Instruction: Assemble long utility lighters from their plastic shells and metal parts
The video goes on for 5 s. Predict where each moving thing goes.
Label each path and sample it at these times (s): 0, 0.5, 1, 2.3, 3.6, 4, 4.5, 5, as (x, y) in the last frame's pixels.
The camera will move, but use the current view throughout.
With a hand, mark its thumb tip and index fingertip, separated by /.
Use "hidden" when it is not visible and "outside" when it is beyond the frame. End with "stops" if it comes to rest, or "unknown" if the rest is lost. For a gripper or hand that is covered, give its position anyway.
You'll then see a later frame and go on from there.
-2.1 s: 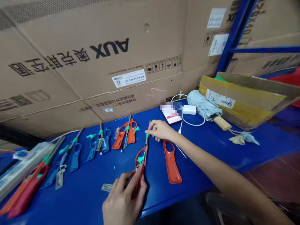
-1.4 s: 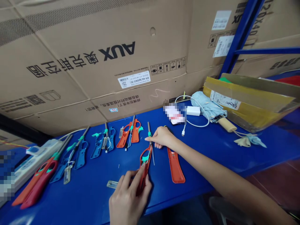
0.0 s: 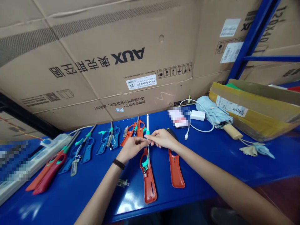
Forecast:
red lighter shell with green trigger: (148, 177) (147, 173) (150, 173) (152, 169) (153, 171) (153, 172) stops
metal lighter tube with green collar: (148, 130) (141, 130) (139, 131) stops
left hand: (151, 141)/(151, 145) (148, 140)/(145, 144) (147, 140)/(142, 145) (144, 139)/(140, 144) (145, 140)/(141, 145) stops
right hand: (146, 136)/(149, 143) (142, 150)/(149, 149) (145, 148)/(146, 148) (145, 146)/(145, 147) (145, 146)/(145, 148) stops

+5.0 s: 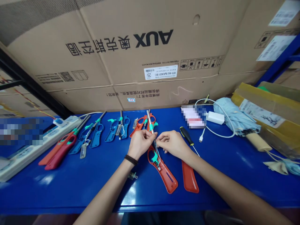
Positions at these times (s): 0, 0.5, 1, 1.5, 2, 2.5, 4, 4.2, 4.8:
red lighter shell with green trigger: (163, 171) (164, 170) (163, 170) (167, 170) (166, 166) (167, 163) (167, 167) (166, 168) (162, 166)
left hand: (158, 134)/(153, 140) (157, 133)/(153, 140) (157, 133)/(152, 140) (157, 135)/(153, 140) (158, 130)/(155, 138) (157, 129)/(159, 131) (159, 131)/(160, 134) (158, 132)/(160, 133) (156, 130)/(158, 132)
right hand: (158, 142)/(157, 146) (158, 143)/(157, 145) (158, 142)/(156, 146) (158, 144)/(159, 147) (158, 141)/(158, 143) (157, 131)/(155, 128) (159, 133)/(159, 133) (159, 133)/(159, 134) (158, 131)/(161, 133)

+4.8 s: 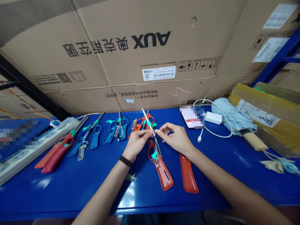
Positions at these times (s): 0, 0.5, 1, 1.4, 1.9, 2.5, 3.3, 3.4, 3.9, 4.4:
red lighter shell with green trigger: (161, 167) (161, 165) (155, 167) (156, 168) (156, 170) (156, 171) (153, 180) (152, 179) (149, 175) (149, 175)
metal lighter tube with green collar: (149, 122) (146, 121) (147, 121) (147, 122) (148, 123) (151, 123) (158, 131) (158, 131) stops
left hand: (155, 131)/(156, 133) (154, 129)/(154, 131) (154, 129)/(154, 131) (154, 130)/(154, 131) (154, 131)/(154, 133) (155, 132)/(154, 134) (166, 192)/(155, 162) (160, 189)/(154, 163) (153, 186)/(155, 165) (153, 186)/(159, 170)
right hand: (157, 132)/(160, 134) (154, 148)/(156, 148) (153, 145)/(153, 147) (154, 147)/(155, 147) (155, 148)/(155, 149) (154, 150)/(154, 150) (155, 134)/(158, 134) (155, 134)/(157, 134) (155, 137)/(159, 136) (155, 138)/(161, 136)

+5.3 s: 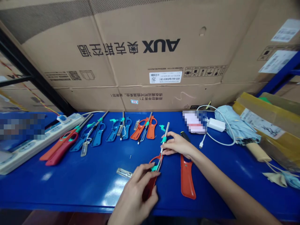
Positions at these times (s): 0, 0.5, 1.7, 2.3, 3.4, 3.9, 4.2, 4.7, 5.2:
red lighter shell with green trigger: (152, 176) (151, 177) (153, 172) (152, 172) (135, 168) stops
metal lighter tube with green collar: (165, 137) (167, 139) (165, 139) (161, 143) (162, 153) (163, 154) (163, 154) stops
left hand: (152, 187)/(162, 174) (150, 185)/(157, 179) (156, 179)/(163, 157) (152, 180)/(162, 160) (133, 176)/(140, 163) (134, 176)/(142, 167) (133, 177)/(142, 170) stops
right hand: (160, 147)/(163, 138) (161, 142)/(162, 140) (158, 147)/(162, 139) (164, 150)/(158, 148) (159, 158)/(156, 157) (160, 160)/(157, 159) stops

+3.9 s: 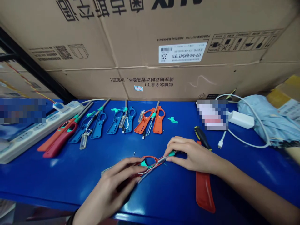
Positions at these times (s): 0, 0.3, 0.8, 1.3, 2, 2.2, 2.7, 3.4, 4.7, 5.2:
left hand: (137, 178)/(148, 167) (137, 178)/(148, 171) stops

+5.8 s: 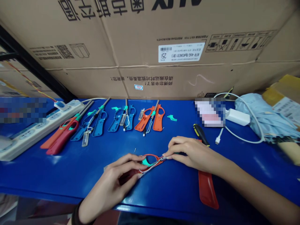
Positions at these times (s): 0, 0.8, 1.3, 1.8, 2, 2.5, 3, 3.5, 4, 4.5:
red lighter cover half: (206, 179) (214, 182) (214, 184) stops
left hand: (140, 174)/(149, 168) (140, 174)/(148, 168) (140, 174)/(148, 170) (140, 173)/(147, 168) (140, 173)/(148, 167) (141, 174)/(147, 169) (140, 174)/(147, 170) (139, 176)/(149, 164) stops
right hand: (168, 157)/(163, 158) (173, 161)/(167, 157) (171, 156)/(169, 157) (170, 165)/(169, 158) (169, 157)/(168, 157) (171, 159)/(167, 157) (167, 159)/(164, 159) (165, 161)/(164, 155) (165, 155)/(165, 157) (163, 156)/(162, 155)

